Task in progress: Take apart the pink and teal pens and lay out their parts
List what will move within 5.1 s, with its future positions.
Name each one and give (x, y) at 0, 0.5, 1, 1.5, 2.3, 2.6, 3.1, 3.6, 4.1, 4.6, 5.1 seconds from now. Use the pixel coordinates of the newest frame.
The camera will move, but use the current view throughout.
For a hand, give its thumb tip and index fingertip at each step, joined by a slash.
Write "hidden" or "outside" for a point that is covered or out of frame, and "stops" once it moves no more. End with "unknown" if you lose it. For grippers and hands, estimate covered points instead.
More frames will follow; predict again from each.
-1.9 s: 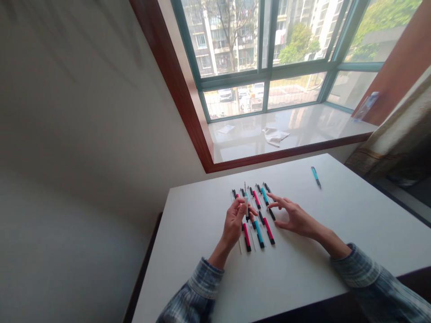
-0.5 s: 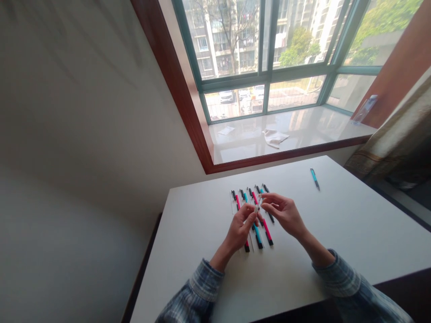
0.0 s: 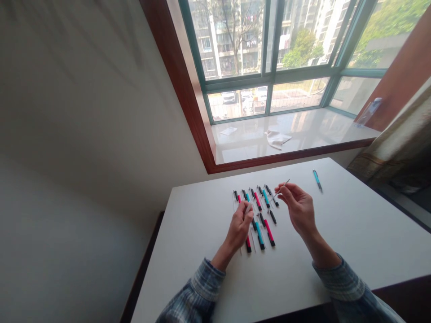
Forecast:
grey pen barrel with black grip: (249, 210) (244, 212) (241, 208) (237, 206) stops
thin white ink refill: (281, 188) (259, 212) (255, 212) (262, 225) (280, 248) (282, 253) (279, 244) (277, 237) stops
left hand: (254, 210)/(253, 215) (258, 211)/(259, 213) (251, 205)/(253, 211) (246, 201)/(248, 206) stops
right hand: (279, 190)/(275, 189) (255, 217)/(253, 216) (256, 220)/(256, 213) (268, 235)/(261, 233) (300, 269)/(289, 268) (296, 263)/(289, 264) (290, 261)/(285, 264) (287, 254)/(281, 255) (284, 250)/(279, 250) stops

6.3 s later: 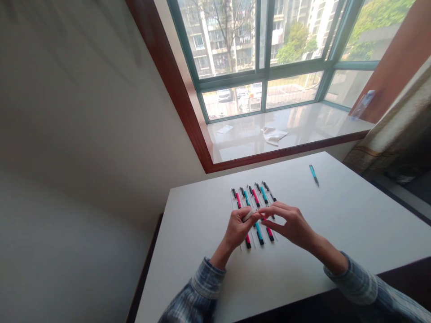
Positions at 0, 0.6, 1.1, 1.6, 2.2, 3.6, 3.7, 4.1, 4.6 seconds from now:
teal pen with black grip: (314, 175) (314, 175) (314, 175) (314, 175) (314, 175) (271, 194) (270, 196) (269, 196) (293, 183)
grey pen barrel with black grip: (248, 216) (249, 217) (246, 214) (244, 212) (244, 206) (245, 203) stops
right hand: (264, 223)/(258, 214) (263, 222)/(259, 217) (270, 216)/(266, 211) (271, 215)/(266, 210) (275, 211)/(270, 210) (271, 202)/(270, 200) (270, 203)/(271, 202) (269, 203)/(270, 202) (293, 185)/(293, 174)

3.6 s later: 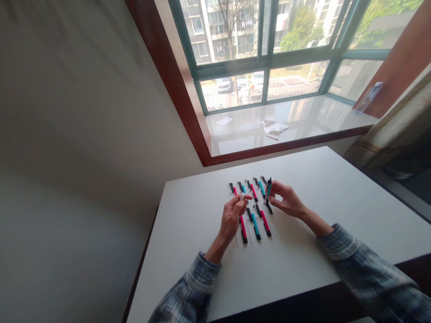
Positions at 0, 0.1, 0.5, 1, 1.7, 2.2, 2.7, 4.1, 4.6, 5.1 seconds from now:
teal pen with black grip: (269, 190) (268, 192) (267, 192) (293, 179) (291, 188) stops
grey pen barrel with black grip: (241, 198) (241, 198) (241, 198) (240, 198) (243, 209) (252, 208) (259, 203) (286, 221) (280, 221) (276, 223)
left hand: (245, 200)/(253, 200) (245, 199)/(253, 199) (245, 199)/(253, 199) (242, 199)/(252, 199) (245, 199)/(245, 193) (245, 200)/(241, 197) (250, 204)/(248, 199) (244, 200)/(244, 201) (247, 201)/(247, 201) (249, 202)/(249, 198)
right hand: (268, 198)/(268, 196) (268, 199)/(268, 198) (267, 199)/(268, 198) (292, 180)/(292, 169) (279, 191)/(277, 187) (258, 221)/(256, 212) (269, 207)/(267, 201) (295, 226)/(292, 225) (286, 231)/(279, 228) (283, 232)/(275, 228)

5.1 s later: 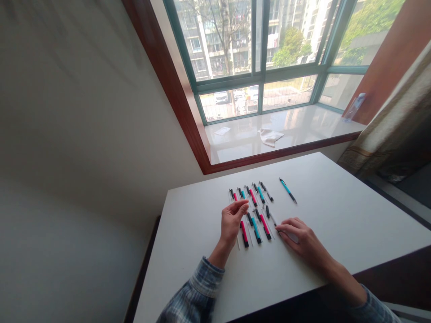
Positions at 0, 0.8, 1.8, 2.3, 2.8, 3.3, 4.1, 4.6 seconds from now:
left hand: (250, 205)/(249, 201) (251, 206)/(250, 205) (250, 206)/(249, 204) (250, 205)/(249, 204) (250, 205)/(249, 204) (249, 205)/(249, 203) (250, 205)/(249, 203) (259, 212)/(257, 211)
right hand: (282, 233)/(274, 229) (275, 216)/(272, 205) (269, 216)/(260, 201) (270, 213)/(266, 216) (269, 214)/(266, 216) (269, 214)/(267, 216) (271, 211)/(265, 211) (261, 216)/(260, 215)

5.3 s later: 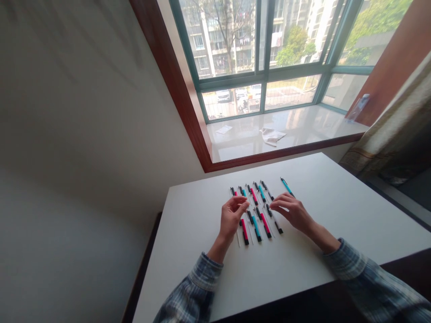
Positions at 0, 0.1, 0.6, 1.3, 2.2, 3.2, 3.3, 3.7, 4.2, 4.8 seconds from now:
right hand: (273, 208)/(269, 208) (272, 212)/(268, 213) (271, 215)/(268, 218) (271, 212)/(268, 213) (270, 214)/(267, 215) (272, 216)/(268, 219) (272, 218)/(269, 221) (278, 228)/(273, 228) (278, 226)/(274, 224) (272, 219)/(271, 220)

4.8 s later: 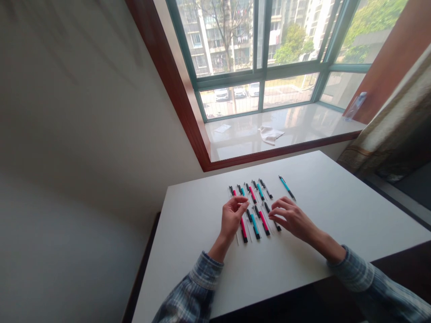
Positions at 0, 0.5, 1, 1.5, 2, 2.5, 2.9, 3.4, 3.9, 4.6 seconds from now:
teal pen with black grip: (287, 188) (287, 188) (287, 188) (287, 188) (287, 188) (287, 188) (287, 188) (287, 186) (256, 203) (250, 196)
left hand: (250, 202)/(249, 202) (250, 202)/(249, 202) (249, 203)/(248, 201) (249, 202)/(248, 200) (250, 202)/(248, 201) (250, 202)/(248, 201) (250, 201)/(249, 201) (249, 201)/(249, 201) (259, 211)/(252, 197) (247, 203)/(250, 198)
right hand: (271, 218)/(270, 219) (279, 240)/(277, 242) (277, 240)/(277, 245) (267, 201)/(265, 201) (268, 209)/(262, 205) (270, 211)/(261, 207) (270, 210)/(263, 208) (292, 195)/(291, 187) (267, 193)/(268, 188) (257, 189)/(257, 193)

